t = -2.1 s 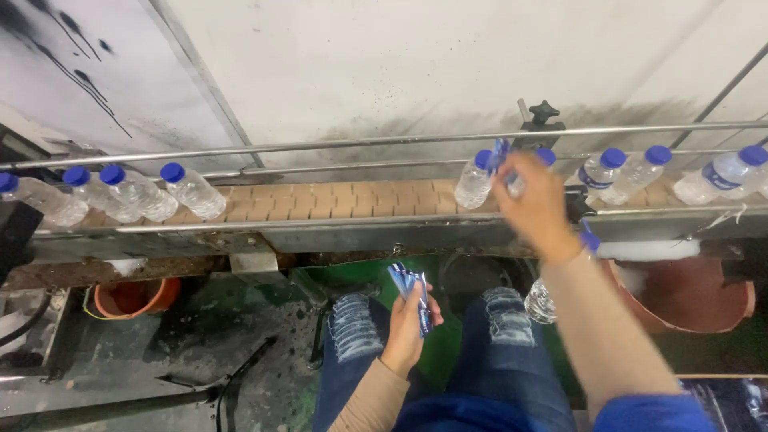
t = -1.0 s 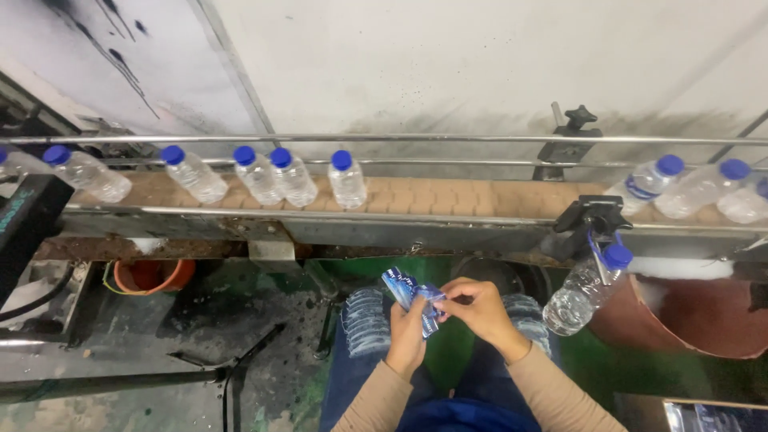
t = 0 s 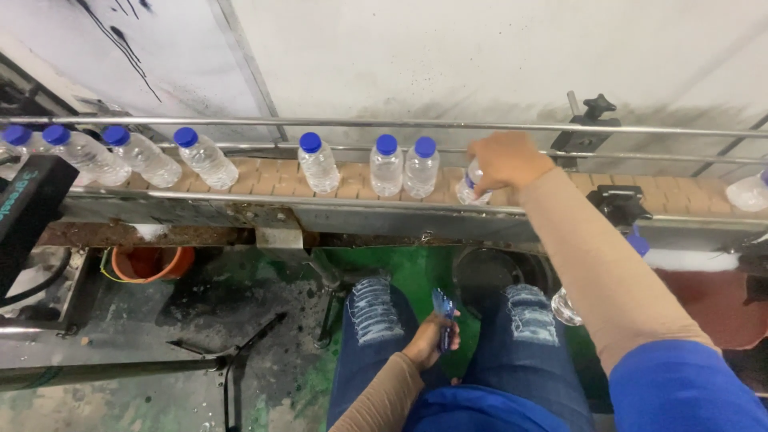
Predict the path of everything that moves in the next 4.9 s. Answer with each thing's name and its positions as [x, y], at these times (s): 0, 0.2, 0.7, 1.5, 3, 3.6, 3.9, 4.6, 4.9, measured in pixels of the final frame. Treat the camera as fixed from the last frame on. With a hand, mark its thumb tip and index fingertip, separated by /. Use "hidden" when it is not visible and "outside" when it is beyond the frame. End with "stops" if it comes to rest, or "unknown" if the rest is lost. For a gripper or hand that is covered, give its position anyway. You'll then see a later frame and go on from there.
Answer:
stack of blue label sleeves: [444, 316] [441, 308] [429, 309] [435, 312] [442, 309] [417, 306] [430, 310] [436, 310] [437, 312]
blue label sleeve: [473, 182] [495, 186] [495, 186] hidden hidden hidden hidden hidden hidden
blue label sleeve: hidden hidden [453, 302] [555, 174] [756, 180] hidden hidden hidden hidden
blue label sleeve: hidden hidden hidden hidden [562, 170] [690, 173] stops
blue label sleeve: hidden hidden hidden hidden hidden [451, 308] [576, 142] [630, 173] [677, 176]
left hand: [449, 324]/[457, 314] [452, 314]/[459, 318] [447, 306]/[452, 307] [443, 313]/[449, 303] [451, 312]/[455, 310] [435, 302]/[438, 305] [439, 302]/[449, 312] [447, 305]/[454, 317] [449, 305]/[456, 318]
right hand: [473, 201]/[470, 160] [477, 186]/[481, 183] [463, 297]/[465, 299] [560, 191]/[542, 157] [551, 182]/[545, 148] [447, 306]/[445, 312] [521, 161]/[520, 164] [561, 172]/[555, 140] [577, 159]/[600, 148]

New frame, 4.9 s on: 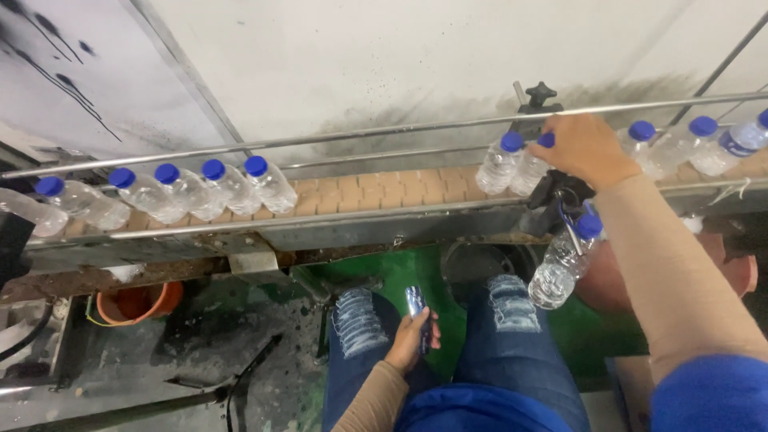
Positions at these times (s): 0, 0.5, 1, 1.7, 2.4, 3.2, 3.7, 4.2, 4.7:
stack of blue label sleeves: [418, 314] [415, 312] [397, 314] [420, 317] [394, 311] [412, 313] [423, 315] [406, 310] [405, 310]
blue label sleeve: [572, 165] [653, 163] [653, 163] hidden hidden hidden hidden hidden hidden
blue label sleeve: hidden hidden [411, 299] [421, 179] [514, 174] [514, 174] [514, 174] hidden hidden
blue label sleeve: hidden hidden hidden hidden [414, 308] [452, 139] [513, 160] [567, 162] [567, 162]
left hand: [428, 307]/[437, 318] [428, 309]/[434, 310] [407, 312]/[414, 297] [426, 322]/[431, 304] [407, 302]/[415, 304] [422, 326]/[427, 306] [437, 317]/[441, 316] [425, 307]/[422, 305] [415, 308]/[422, 305]
right hand: [526, 150]/[547, 136] [443, 274]/[447, 243] [415, 292]/[421, 296] [429, 188]/[413, 170] [414, 316]/[417, 314] [444, 158]/[454, 134] [532, 169]/[508, 143] [433, 273]/[442, 277] [433, 264]/[429, 262]

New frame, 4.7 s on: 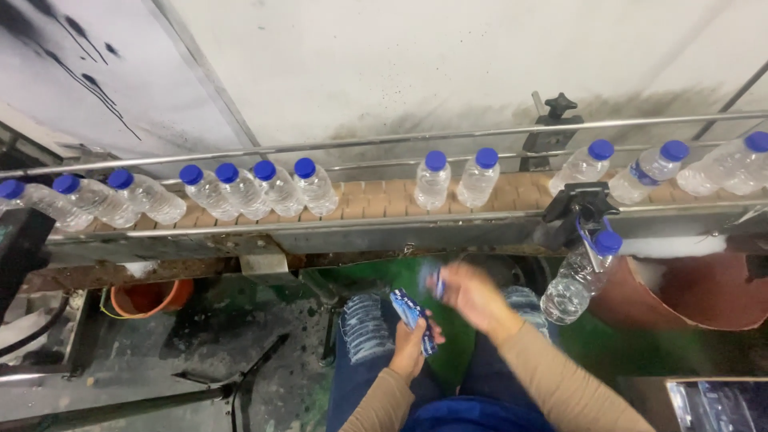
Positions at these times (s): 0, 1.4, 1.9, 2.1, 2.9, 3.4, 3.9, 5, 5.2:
blue label sleeve: [432, 281] [675, 177] [675, 177] [675, 177] hidden hidden hidden hidden hidden
blue label sleeve: hidden [429, 288] [460, 176] [481, 182] [585, 177] [585, 177] [585, 177] hidden hidden
blue label sleeve: hidden hidden hidden hidden [443, 227] [482, 165] [541, 182] [708, 183] [708, 183]
blue label sleeve: hidden hidden hidden hidden hidden hidden hidden [420, 159] [441, 177]
left hand: [423, 316]/[430, 314] [418, 313]/[423, 313] [434, 323]/[442, 327] [439, 324]/[442, 323] [417, 311]/[427, 309] [439, 325]/[444, 321] [440, 322]/[446, 321] [432, 318]/[438, 337] [435, 335]/[440, 318]
right hand: [442, 273]/[439, 272] [433, 278]/[432, 279] [473, 184]/[464, 179] [487, 197]/[485, 178] [445, 224]/[448, 232] [489, 172]/[479, 156] [533, 197]/[533, 160] [418, 171]/[421, 150] [456, 184]/[433, 167]

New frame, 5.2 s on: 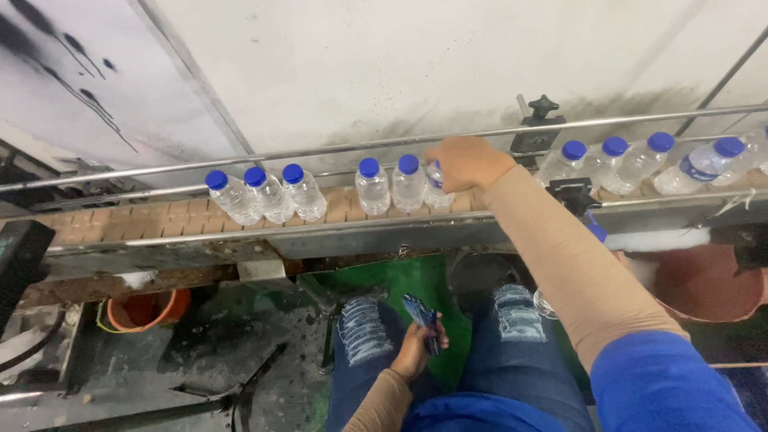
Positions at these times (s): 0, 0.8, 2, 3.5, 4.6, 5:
stack of blue label sleeves: [422, 320] [400, 319] [400, 321] [456, 362] [440, 355] [450, 359]
blue label sleeve: [434, 175] [539, 180] [539, 180] [539, 180] hidden hidden
blue label sleeve: hidden [416, 307] [534, 185] [534, 185] hidden hidden
blue label sleeve: hidden hidden [422, 317] [646, 168] hidden hidden
left hand: [435, 332]/[439, 315] [417, 312]/[420, 313] [414, 317]/[415, 317] [463, 351]/[468, 365] [449, 342]/[450, 345] [459, 357]/[459, 360]
right hand: [449, 181]/[427, 166] [420, 302]/[423, 306] [424, 325]/[424, 317] [454, 324]/[444, 291] [446, 385]/[445, 316] [442, 390]/[440, 318]

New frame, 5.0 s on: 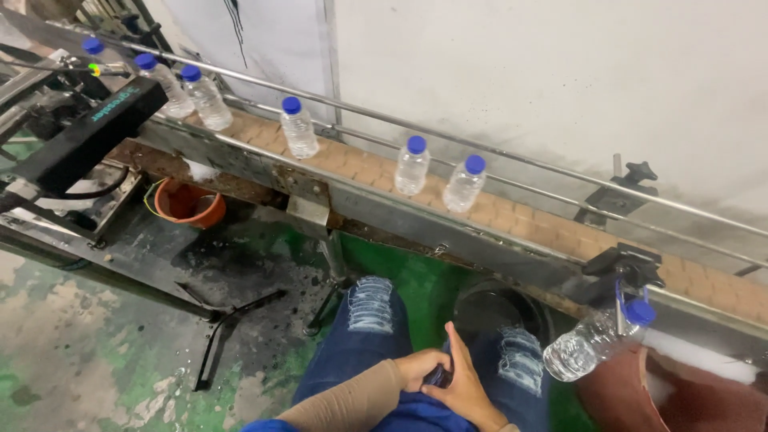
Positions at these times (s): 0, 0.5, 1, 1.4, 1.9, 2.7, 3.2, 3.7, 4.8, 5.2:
stack of blue label sleeves: [442, 366] [443, 338] [439, 335] [437, 334] [443, 338] [415, 322] [425, 327] [435, 332] [428, 329] [422, 322]
blue label sleeve: hidden hidden [478, 311] [586, 172] [608, 212] outside outside hidden hidden hidden
blue label sleeve: hidden hidden hidden hidden hidden [440, 310] [566, 171] [599, 217] outside outside
blue label sleeve: hidden hidden hidden hidden hidden hidden hidden hidden [591, 216] [635, 236]
left hand: [450, 368]/[449, 371] [458, 348]/[458, 345] [451, 332]/[454, 339] [452, 336]/[451, 346] [452, 343]/[457, 345] [433, 320]/[433, 318] [438, 321]/[440, 339] [445, 337]/[452, 343] [434, 332]/[444, 324] [437, 324]/[435, 323]
right hand: [423, 389]/[449, 324] [450, 354]/[463, 333] [472, 319]/[461, 323] [568, 196]/[581, 188] [622, 235]/[625, 216] [430, 324]/[435, 318] [543, 190]/[547, 193] [573, 239]/[584, 195] [594, 229]/[582, 202] [572, 213]/[598, 195]

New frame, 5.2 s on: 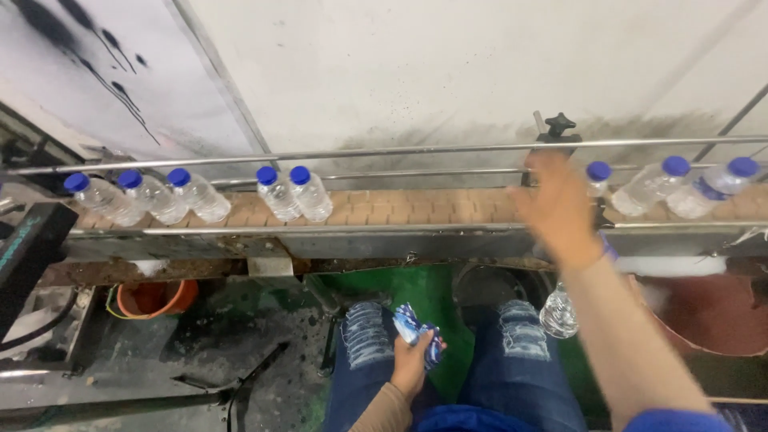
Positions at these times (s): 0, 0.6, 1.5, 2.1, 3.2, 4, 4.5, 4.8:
stack of blue label sleeves: [416, 332] [402, 332] [426, 333] [398, 331] [406, 330] [416, 334] [422, 334] [408, 333]
blue label sleeve: [574, 184] [650, 193] [650, 193] hidden hidden hidden hidden hidden
blue label sleeve: hidden [415, 325] [439, 198] [516, 200] [516, 200] [516, 200] hidden hidden
blue label sleeve: hidden hidden hidden [408, 326] hidden [690, 187] stops
blue label sleeve: hidden hidden hidden hidden hidden [451, 167] [503, 194] [545, 196]
left hand: [432, 329]/[429, 328] [410, 325]/[415, 321] [436, 339]/[440, 324] [408, 326]/[412, 324] [423, 326]/[423, 324] [422, 327]/[433, 336] [428, 337]/[437, 327] [422, 329]/[422, 327]
right hand: [509, 186]/[526, 160] [418, 329]/[423, 330] [443, 207]/[434, 189] [414, 334]/[418, 332] [457, 220]/[457, 192] [447, 179]/[455, 172] [502, 215]/[496, 164] [427, 305]/[429, 270]

